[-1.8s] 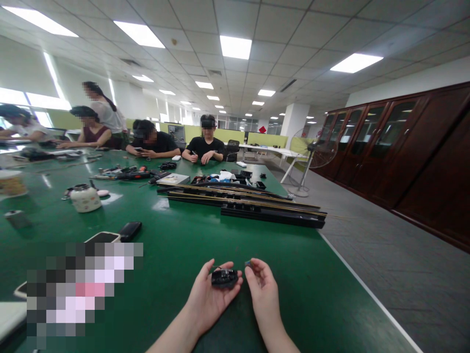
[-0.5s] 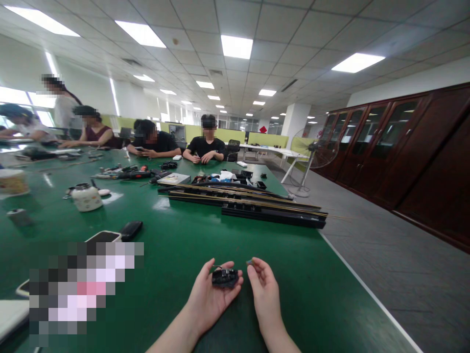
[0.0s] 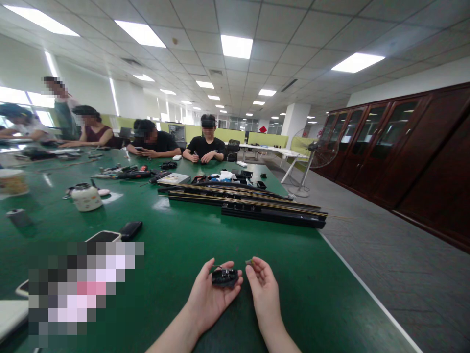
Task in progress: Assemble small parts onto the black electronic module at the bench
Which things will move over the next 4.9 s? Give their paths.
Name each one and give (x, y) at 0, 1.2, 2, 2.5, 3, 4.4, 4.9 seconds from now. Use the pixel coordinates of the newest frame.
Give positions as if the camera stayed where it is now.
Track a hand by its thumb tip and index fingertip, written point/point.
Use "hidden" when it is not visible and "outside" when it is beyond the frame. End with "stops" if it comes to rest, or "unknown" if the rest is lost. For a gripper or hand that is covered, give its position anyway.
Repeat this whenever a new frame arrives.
small green circuit board: (249, 262) (248, 263) (241, 266) (227, 274) (227, 274) (225, 273) (223, 275)
right hand: (248, 267)/(252, 260) (247, 267)/(251, 260) (241, 271)/(242, 262) (229, 293)/(223, 281) (229, 291)/(224, 280) (230, 291)/(223, 279) (233, 294)/(227, 270)

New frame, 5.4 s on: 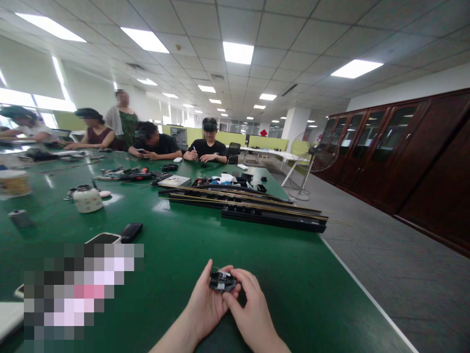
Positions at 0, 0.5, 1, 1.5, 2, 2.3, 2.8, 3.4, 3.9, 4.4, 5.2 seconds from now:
small green circuit board: (222, 279) (224, 279) (224, 278) (225, 278) (226, 278) (227, 278) (226, 279) (228, 279) (229, 276) (249, 265) (259, 265)
right hand: (232, 295)/(229, 272) (234, 290)/(231, 271) (233, 290)/(231, 270) (234, 290)/(230, 271) (235, 288)/(232, 269) (237, 288)/(232, 271) (234, 296)/(227, 278) (233, 295)/(227, 285) (234, 288)/(232, 280) (249, 271)/(250, 262) (263, 266)/(261, 261)

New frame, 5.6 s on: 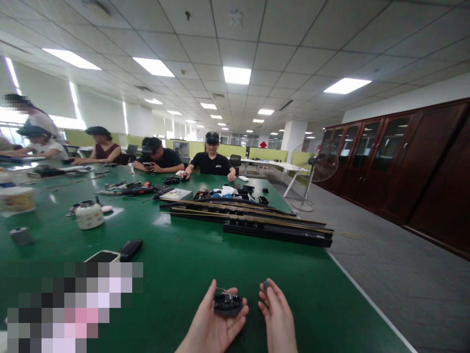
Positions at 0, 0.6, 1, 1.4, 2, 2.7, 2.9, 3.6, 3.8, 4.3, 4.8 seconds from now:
small green circuit board: (266, 284) (239, 296) (230, 300) (228, 303) (225, 301) (230, 298) stops
right hand: (269, 287)/(268, 281) (242, 305)/(240, 292) (236, 319)/(225, 308) (238, 323)/(230, 297) (236, 321)/(231, 295) (237, 312)/(236, 290) (239, 308)/(239, 289) (241, 308)/(238, 290) (241, 308)/(237, 290) (239, 309)/(236, 291) (240, 310)/(236, 294)

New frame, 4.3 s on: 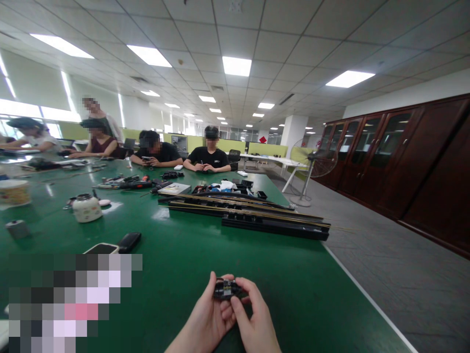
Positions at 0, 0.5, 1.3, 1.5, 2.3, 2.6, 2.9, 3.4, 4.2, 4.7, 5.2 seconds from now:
black electronic module: (228, 289) (228, 290) (228, 292) (227, 294) (227, 294) (225, 295) (223, 297) (221, 301) stops
small green circuit board: (227, 287) (227, 288) (229, 291) (227, 292) (227, 293) (226, 292) (225, 295) (224, 298) (225, 299) (238, 293) (248, 286)
left hand: (220, 273)/(230, 279) (219, 275)/(228, 279) (219, 285)/(229, 281) (219, 286)/(227, 282) (218, 286)/(226, 283) (215, 282)/(230, 281) (212, 282)/(230, 278) (214, 284)/(229, 281) (216, 284)/(227, 289) stops
right hand: (236, 299)/(233, 282) (237, 300)/(233, 284) (238, 305)/(236, 286) (237, 305)/(234, 286) (236, 305)/(234, 285) (237, 305)/(233, 287) (236, 307)/(232, 289) (231, 315)/(229, 294) (231, 314)/(225, 300) (240, 302)/(240, 291) (247, 292)/(252, 282)

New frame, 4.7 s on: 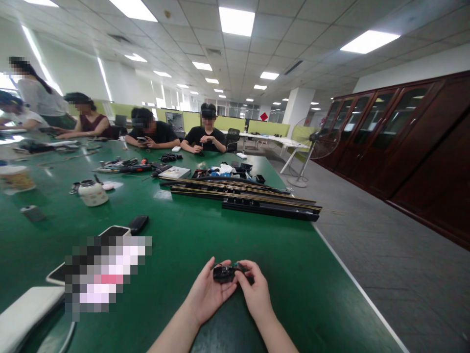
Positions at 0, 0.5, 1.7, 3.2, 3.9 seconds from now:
small green circuit board: (237, 266) (246, 261) (246, 260) (224, 273) (225, 272)
right hand: (239, 273)/(239, 264) (245, 266)/(249, 258) (248, 264)/(248, 258) (232, 286)/(229, 265) (233, 283)/(231, 266)

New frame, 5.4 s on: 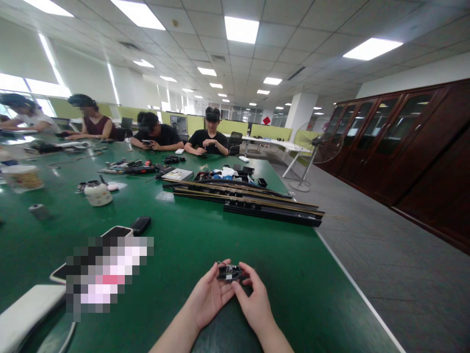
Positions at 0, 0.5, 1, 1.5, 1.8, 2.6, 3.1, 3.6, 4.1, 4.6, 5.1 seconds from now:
small green circuit board: (229, 271) (228, 272) (227, 273) (229, 273) (230, 274) (231, 272) (242, 269) (248, 266) (251, 264) (252, 264) (245, 266)
right hand: (237, 283)/(238, 265) (237, 284)/(235, 267) (234, 290)/(231, 275) (234, 290)/(229, 277) (234, 289)/(229, 278) (236, 283)/(234, 274) (242, 275)/(244, 268) (248, 271)/(250, 264) (253, 268)/(255, 261) (252, 268)/(254, 262) (246, 272)/(247, 264)

